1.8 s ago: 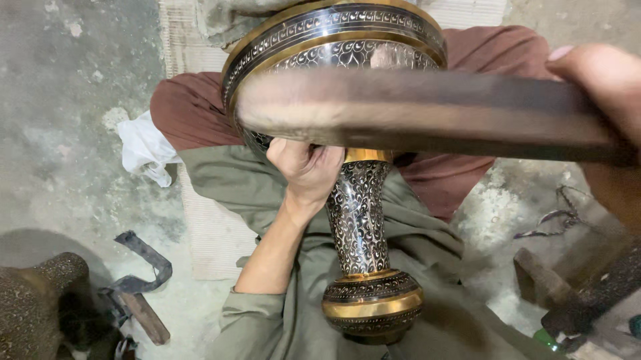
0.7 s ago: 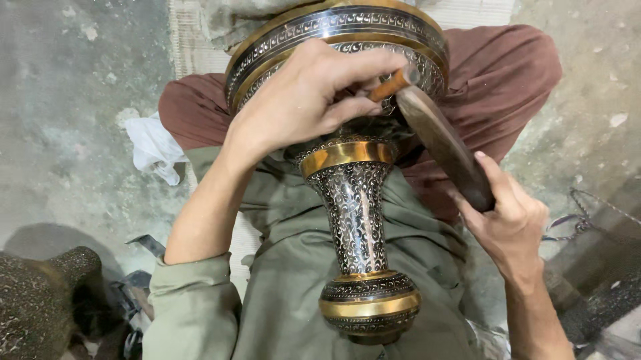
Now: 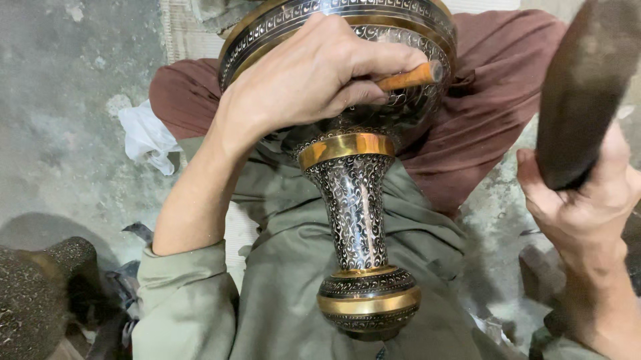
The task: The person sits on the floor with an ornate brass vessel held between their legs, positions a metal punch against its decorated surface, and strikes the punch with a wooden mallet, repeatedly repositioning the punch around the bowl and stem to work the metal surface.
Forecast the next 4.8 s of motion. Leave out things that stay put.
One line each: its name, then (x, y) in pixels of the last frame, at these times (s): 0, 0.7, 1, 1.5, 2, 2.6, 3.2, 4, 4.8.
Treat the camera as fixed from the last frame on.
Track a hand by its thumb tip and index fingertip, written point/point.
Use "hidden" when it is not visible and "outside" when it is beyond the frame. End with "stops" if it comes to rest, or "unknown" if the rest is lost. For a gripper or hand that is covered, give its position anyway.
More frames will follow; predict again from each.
flat dark wooden mallet: (586, 95) (507, 72) (510, 36) (473, 93) (489, 88) (460, 88) (497, 58) (568, 95) (542, 98)
orange-handled metal punch: (406, 78) (349, 69) (332, 74) (318, 91) (305, 106) hidden hidden (384, 71) (382, 99)
left hand: (383, 97)/(419, 61) (360, 81)/(348, 36) (350, 84)/(330, 53) (337, 108)/(319, 102) (336, 96)/(317, 91) (331, 98)/(317, 101) (356, 79)/(344, 63) (376, 100)/(385, 63) (373, 117)/(387, 89)
right hand: (530, 160)/(569, 134) (554, 106)/(581, 52) (549, 96)/(579, 39) (536, 114)/(570, 60) (570, 87)/(567, 32) (553, 78)/(544, 24) (586, 70)/(572, 18) (568, 154)/(583, 99) (556, 145)/(584, 85)

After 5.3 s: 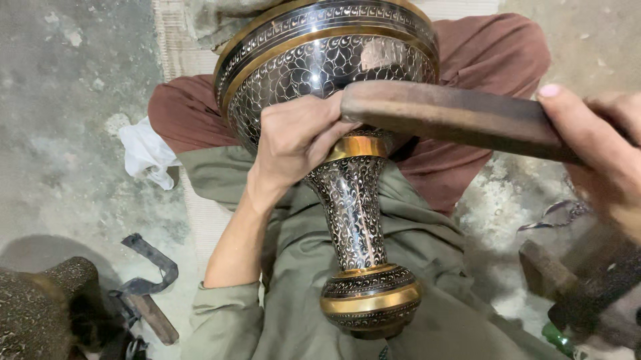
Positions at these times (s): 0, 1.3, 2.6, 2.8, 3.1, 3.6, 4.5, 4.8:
flat dark wooden mallet: (481, 120) (450, 138) (473, 159) (465, 176) (462, 171) (485, 188) (474, 155) (452, 153)
orange-handled metal punch: hidden hidden (396, 124) (401, 129) (402, 134) (406, 140) (389, 110) (393, 121)
left hand: (351, 120)/(351, 98) (329, 132)/(327, 117) (377, 136)/(399, 120) (374, 130)/(402, 122) (372, 130)/(408, 124) (380, 138)/(411, 131) (369, 122)/(402, 102) (370, 124)/(405, 116)
right hand: (579, 134)/(556, 99) (528, 131)/(505, 87) (480, 181)/(513, 154) (463, 189)/(490, 180) (469, 189)/(492, 174) (457, 189)/(472, 180) (454, 174)/(477, 154) (459, 167)/(482, 150)

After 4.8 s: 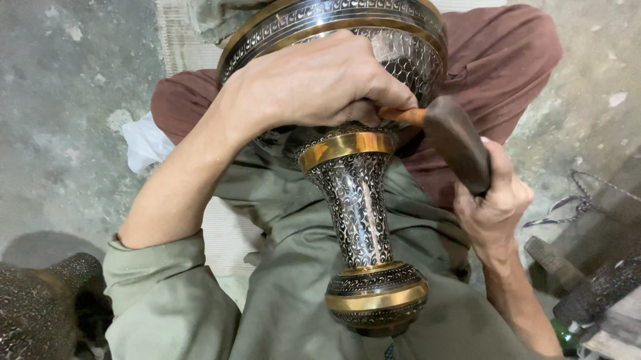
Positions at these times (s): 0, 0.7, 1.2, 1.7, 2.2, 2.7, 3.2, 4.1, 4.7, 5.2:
flat dark wooden mallet: (461, 148) (520, 99) (503, 71) (450, 94) (457, 108) (531, 75) (480, 131) (491, 191) (472, 93) (486, 25)
orange-handled metal punch: (403, 116) (385, 90) (355, 84) (354, 87) (352, 89) (350, 91) (385, 101) (405, 135) (326, 47) (336, 62)
left hand: (379, 119)/(416, 110) (368, 107)/(388, 76) (354, 103)/(358, 67) (330, 109)/(325, 113) (331, 108)/(319, 95) (361, 102)/(356, 79) (376, 115)/(394, 90) (389, 139)/(386, 127) (352, 62)/(321, 20) (355, 60)/(330, 28)
right hand: (467, 163)/(492, 145) (532, 140)/(565, 89) (573, 101)/(557, 52) (558, 69)/(513, 25) (578, 105)/(522, 51) (547, 128)/(562, 60) (519, 151)/(537, 119) (469, 191)/(486, 173) (509, 136)/(507, 78) (584, 48)/outside

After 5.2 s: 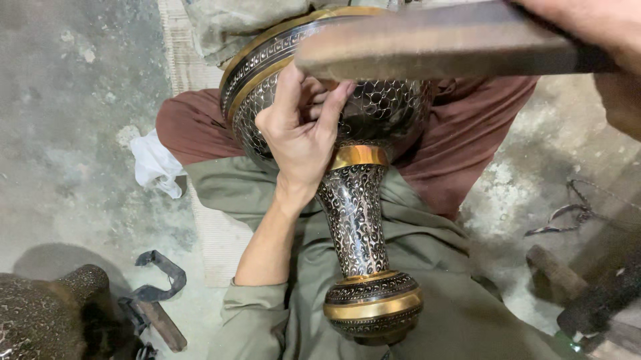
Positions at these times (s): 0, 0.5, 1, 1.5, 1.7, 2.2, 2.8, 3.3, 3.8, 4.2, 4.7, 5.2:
flat dark wooden mallet: (471, 45) (540, 29) (496, 86) (533, 116) (523, 133) (482, 125) (508, 108) (508, 112) (465, 101) (518, 42) (450, 53) (488, 85)
orange-handled metal punch: (329, 83) (354, 60) (384, 78) (398, 96) (400, 103) (377, 74) (399, 89) (399, 101) (353, 68) (347, 78) (341, 91) (378, 100)
left hand: (346, 81)/(321, 53) (364, 82)/(350, 40) (379, 101)/(393, 58) (382, 119)/(408, 81) (380, 124)/(407, 91) (379, 103)/(388, 58) (381, 112)/(398, 79) (384, 116)/(403, 90) (366, 90)/(353, 55) (362, 94)/(350, 67) (356, 99)/(344, 87) (381, 111)/(377, 87)
right hand: (564, 65)/(532, 4) (594, 55)/(544, 8) (541, 124)/(544, 69) (504, 150)/(536, 121) (499, 162)/(532, 132) (495, 171)/(499, 126) (527, 135)/(543, 92) (516, 143)/(539, 109) (514, 145)/(495, 95) (546, 91)/(522, 44) (549, 82)/(525, 43) (558, 88)/(541, 55)

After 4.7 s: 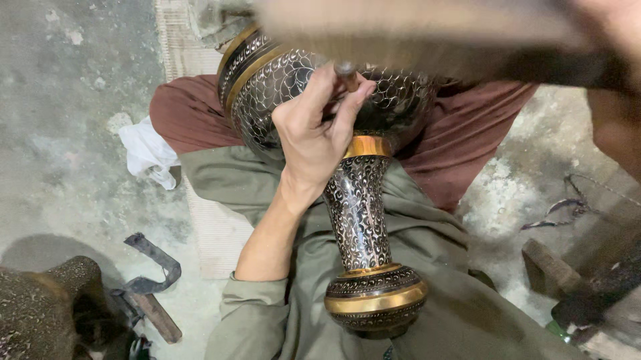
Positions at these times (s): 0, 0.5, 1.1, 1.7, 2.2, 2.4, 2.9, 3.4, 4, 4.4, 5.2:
flat dark wooden mallet: (461, 40) (498, 75) (488, 141) (454, 128) (502, 92) (505, 87) (494, 71) (459, 95) (462, 108) (517, 91) (513, 46)
orange-handled metal punch: (348, 77) (387, 87) (419, 107) (393, 67) (393, 85) (388, 84) (353, 94) (379, 72) (410, 45) (423, 61) (380, 44)
left hand: (363, 87)/(351, 74) (389, 99)/(386, 74) (396, 121)/(417, 102) (386, 96)/(401, 45) (388, 100)/(404, 63) (384, 99)/(400, 62) (364, 99)/(358, 76) (349, 110)/(333, 98) (400, 79)/(424, 29) (396, 87)/(441, 47) (383, 69)/(386, 23)
right hand: (561, 72)/(540, 31) (571, 78)/(556, 43) (496, 167)/(525, 145) (479, 168)/(482, 123) (566, 110)/(576, 85) (574, 123)/(583, 60) (566, 96)/(558, 36) (571, 99)/(551, 45) (470, 158)/(489, 105) (502, 130)/(545, 94) (567, 84)/(561, 37)

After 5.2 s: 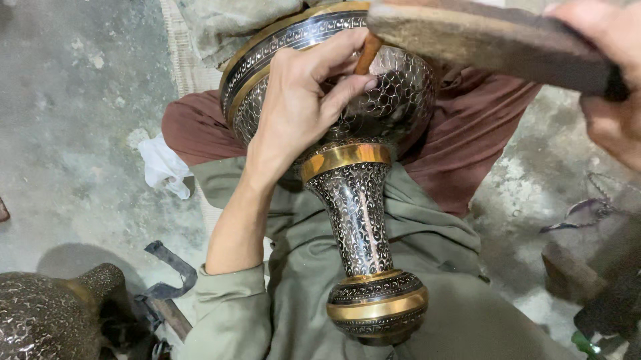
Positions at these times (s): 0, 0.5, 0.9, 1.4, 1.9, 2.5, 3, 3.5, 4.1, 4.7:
flat dark wooden mallet: (506, 47) (495, 47) (487, 69) (575, 80) (481, 139) (480, 136) (525, 95) (502, 84) (576, 84) (560, 146)
orange-handled metal punch: (367, 55) (339, 60) (372, 44) (406, 64) (416, 99) (404, 72) (407, 77) (370, 71) (393, 74) (421, 116)
left hand: (371, 79)/(370, 35) (357, 76)/(336, 35) (378, 78)/(374, 24) (394, 96)/(409, 51) (395, 121)/(410, 94) (393, 106)/(424, 52) (394, 103)/(414, 69) (379, 96)/(373, 53) (387, 98)/(394, 57) (394, 129)/(412, 109)
right hand: (566, 83)/(554, 37) (580, 72)/(539, 15) (545, 103)/(529, 49) (535, 124)/(561, 67) (495, 184)/(505, 147) (477, 185)/(493, 140) (536, 139)/(567, 93) (539, 134)/(533, 81) (543, 121)/(564, 66) (494, 176)/(525, 154)

